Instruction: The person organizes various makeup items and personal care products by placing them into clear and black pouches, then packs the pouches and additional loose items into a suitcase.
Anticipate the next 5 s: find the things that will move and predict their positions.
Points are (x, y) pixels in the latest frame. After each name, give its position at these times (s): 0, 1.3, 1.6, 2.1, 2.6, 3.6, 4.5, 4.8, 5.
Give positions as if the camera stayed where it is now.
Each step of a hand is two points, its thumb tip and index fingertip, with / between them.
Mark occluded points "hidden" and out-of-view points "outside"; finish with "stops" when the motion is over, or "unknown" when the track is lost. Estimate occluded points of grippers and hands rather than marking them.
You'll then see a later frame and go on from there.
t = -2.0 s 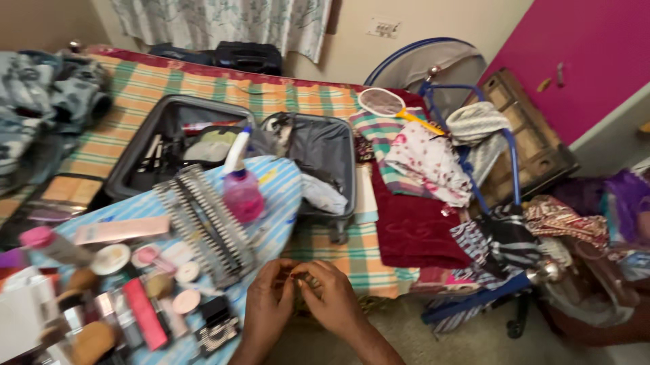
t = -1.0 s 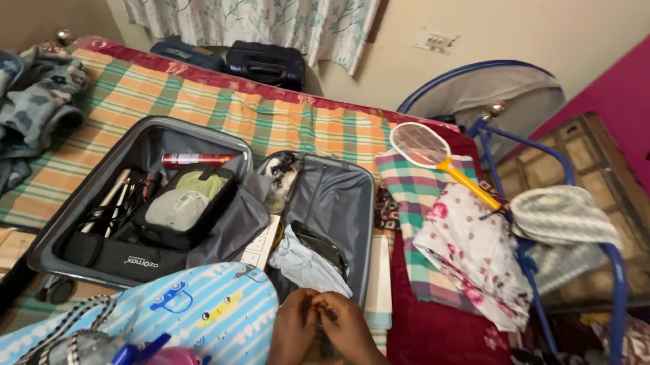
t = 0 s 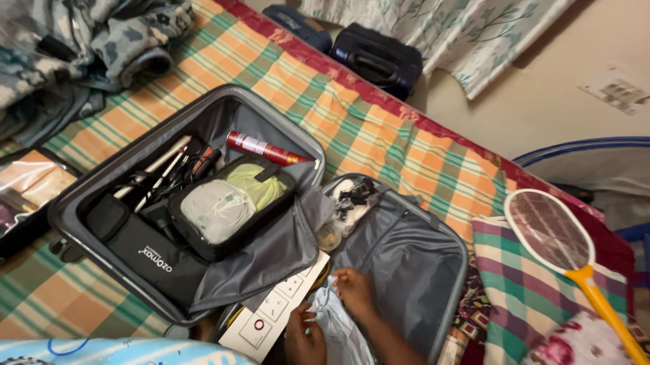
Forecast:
round clear tub of gold pins: (328, 237) (352, 259) (321, 291) (314, 295) (316, 295) (320, 294) (321, 294) (325, 304) (327, 327)
clear bag of black and white items: (351, 202) (351, 202) (351, 202) (364, 201) (404, 277) stops
larger clear box of safety pins: hidden hidden hidden (348, 197) (348, 197) (370, 200) (332, 229) (349, 250) (361, 282)
smaller clear box with yellow sticker: hidden hidden (337, 215) (337, 215) (337, 215) (337, 215) (339, 207) (364, 222) (384, 249)
blue and yellow packet: hidden hidden hidden hidden (353, 195) (372, 195) (322, 217) (340, 244) (353, 274)
left hand: (312, 323)/(309, 306) (330, 296)/(312, 275) (325, 297)/(305, 275) (319, 296)/(300, 276) (319, 294)/(302, 276) (325, 296)/(307, 274) (326, 294)/(308, 273) (335, 307)/(312, 283) (336, 328)/(308, 305)
right hand: (339, 277)/(334, 273) (333, 278)/(365, 243) (332, 315)/(340, 263) (353, 233)/(349, 195) (369, 226)/(375, 225) (379, 207)/(375, 206) (336, 225)/(332, 224) (355, 248)/(354, 238) (371, 280)/(371, 264)

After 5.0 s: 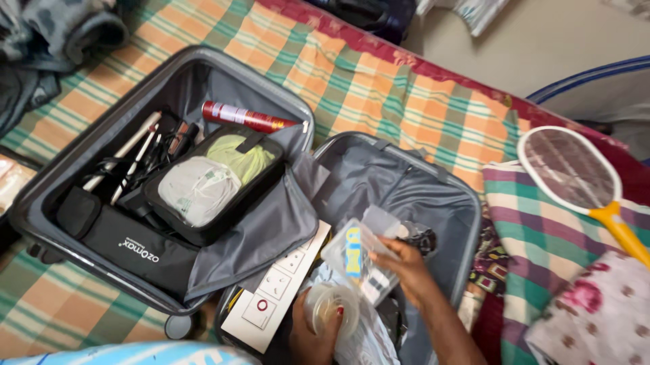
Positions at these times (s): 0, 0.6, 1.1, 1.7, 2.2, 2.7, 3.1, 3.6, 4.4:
round clear tub of gold pins: (331, 311) outside outside outside hidden hidden hidden outside outside
larger clear box of safety pins: (361, 262) outside outside outside outside outside outside outside outside
smaller clear box with yellow sticker: (380, 223) outside hidden hidden outside hidden outside hidden outside
blue and yellow packet: (353, 252) (414, 360) outside outside hidden hidden hidden hidden hidden
left hand: (340, 312)/(309, 290) outside/(367, 348) outside outside unknown
right hand: (373, 257)/(373, 240) outside/(437, 347) outside outside outside outside outside outside outside

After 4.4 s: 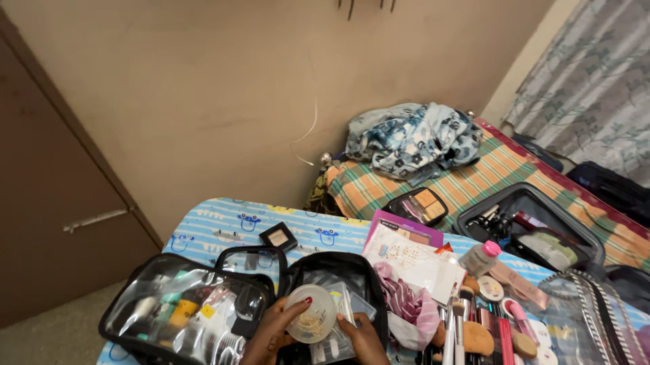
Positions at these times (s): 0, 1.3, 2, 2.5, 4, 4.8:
round clear tub of gold pins: (310, 313) (316, 306) (314, 301) (307, 298) (302, 313) (302, 313)
larger clear box of safety pins: (333, 324) (345, 309) (347, 303) (346, 319) (344, 321) (320, 305)
blue and yellow packet: hidden hidden hidden (345, 308) (343, 308) (315, 303)
left hand: (305, 298)/(304, 304) (322, 299)/(323, 299) (310, 286)/(316, 286) (298, 287)/(295, 290) (327, 307)/(347, 305) (275, 292)/(316, 283)
right hand: (340, 316)/(343, 321) (340, 312)/(357, 309) (342, 314)/(357, 308) (358, 312)/(366, 314) (363, 304)/(353, 310) (334, 336)/(333, 306)

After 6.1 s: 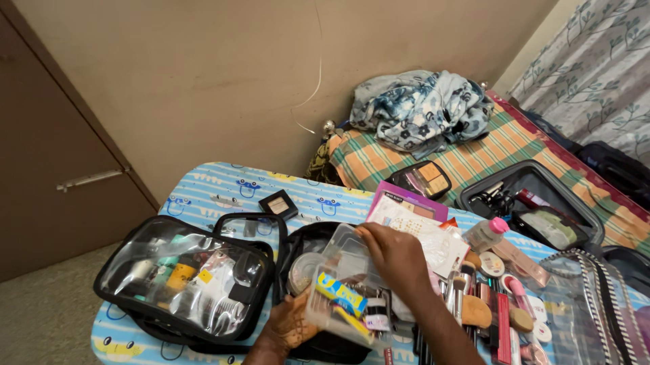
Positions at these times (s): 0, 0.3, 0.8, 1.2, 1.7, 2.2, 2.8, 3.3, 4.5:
larger clear box of safety pins: (347, 302) (348, 313) (338, 287) (343, 287) (344, 289) (344, 296) (341, 288) (332, 290) (292, 272)
blue and yellow packet: (341, 294) (340, 307) (327, 283) (346, 291) (337, 310) (336, 320) (330, 311) (322, 313) (293, 287)
left hand: (285, 295)/(336, 270) (324, 266)/(351, 278) (293, 249)/(329, 251) (297, 249)/(331, 248) (297, 252)/(331, 250) (302, 256)/(336, 256) (287, 253)/(321, 248) (284, 250)/(321, 249) (282, 286)/(266, 252)
right hand: (360, 232)/(361, 227) (345, 226)/(349, 224) (349, 288)/(360, 270) (359, 306)/(361, 278) (383, 287)/(369, 269) (348, 291)/(348, 282) (391, 274)/(387, 263) (388, 267)/(361, 280) (353, 309)/(353, 250)

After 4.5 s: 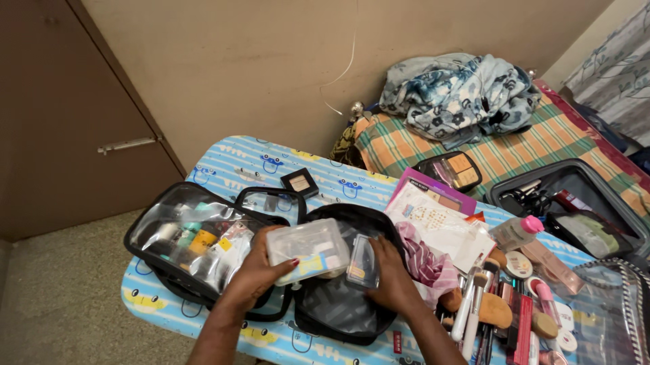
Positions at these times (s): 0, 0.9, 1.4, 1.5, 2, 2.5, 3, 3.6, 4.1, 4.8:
larger clear box of safety pins: (308, 251) (323, 247) (310, 254) (315, 255) (312, 262) (312, 272) (294, 267) (267, 256) stops
smaller clear box with yellow sticker: (364, 262) (389, 264) (366, 259) (360, 255) (366, 253) (376, 254) (369, 250) (342, 247) (332, 236) (329, 241)
blue and yellow packet: (308, 266) (321, 262) (312, 268) (318, 269) (312, 274) (313, 280) (281, 284) stops
left hand: (297, 264)/(283, 230) (307, 256)/(291, 215) (309, 237)/(289, 211) (327, 243)/(312, 219) (325, 288)/(326, 230) (311, 281)/(319, 232) (275, 210)/(263, 203) (299, 211)/(289, 211) (321, 233)/(332, 212) (290, 220)/(336, 225)
right hand: (366, 293)/(370, 236) (387, 299)/(389, 229) (365, 296)/(371, 224) (357, 290)/(368, 224) (358, 281)/(374, 227) (367, 280)/(381, 229) (358, 280)/(384, 217) (329, 276)/(360, 224) (356, 247)/(353, 226) (365, 257)/(356, 239)

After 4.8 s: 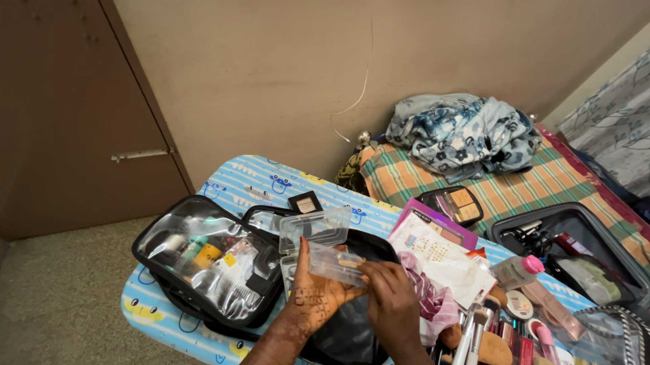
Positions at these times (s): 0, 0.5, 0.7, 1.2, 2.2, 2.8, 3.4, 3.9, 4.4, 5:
smaller clear box with yellow sticker: (336, 265) (340, 266) (341, 267) (367, 304) (353, 289) (347, 278) (349, 276) (349, 272) (326, 276) (299, 264)
left hand: (300, 240)/(344, 250) (314, 244)/(355, 259) (318, 247)/(356, 262) (341, 281)/(391, 277) (322, 277)/(352, 257) (321, 257)/(334, 252) (327, 265)/(339, 259) (331, 265)/(340, 258) (298, 253)/(309, 251) (268, 244)/(278, 247)
right hand: (371, 284)/(364, 265) (335, 282)/(339, 260) (342, 286)/(342, 264) (379, 236)/(382, 229) (369, 279)/(380, 266) (364, 284)/(370, 273) (351, 290)/(362, 283) (348, 285)/(352, 280) (368, 255)/(364, 252) (343, 266)/(344, 262)

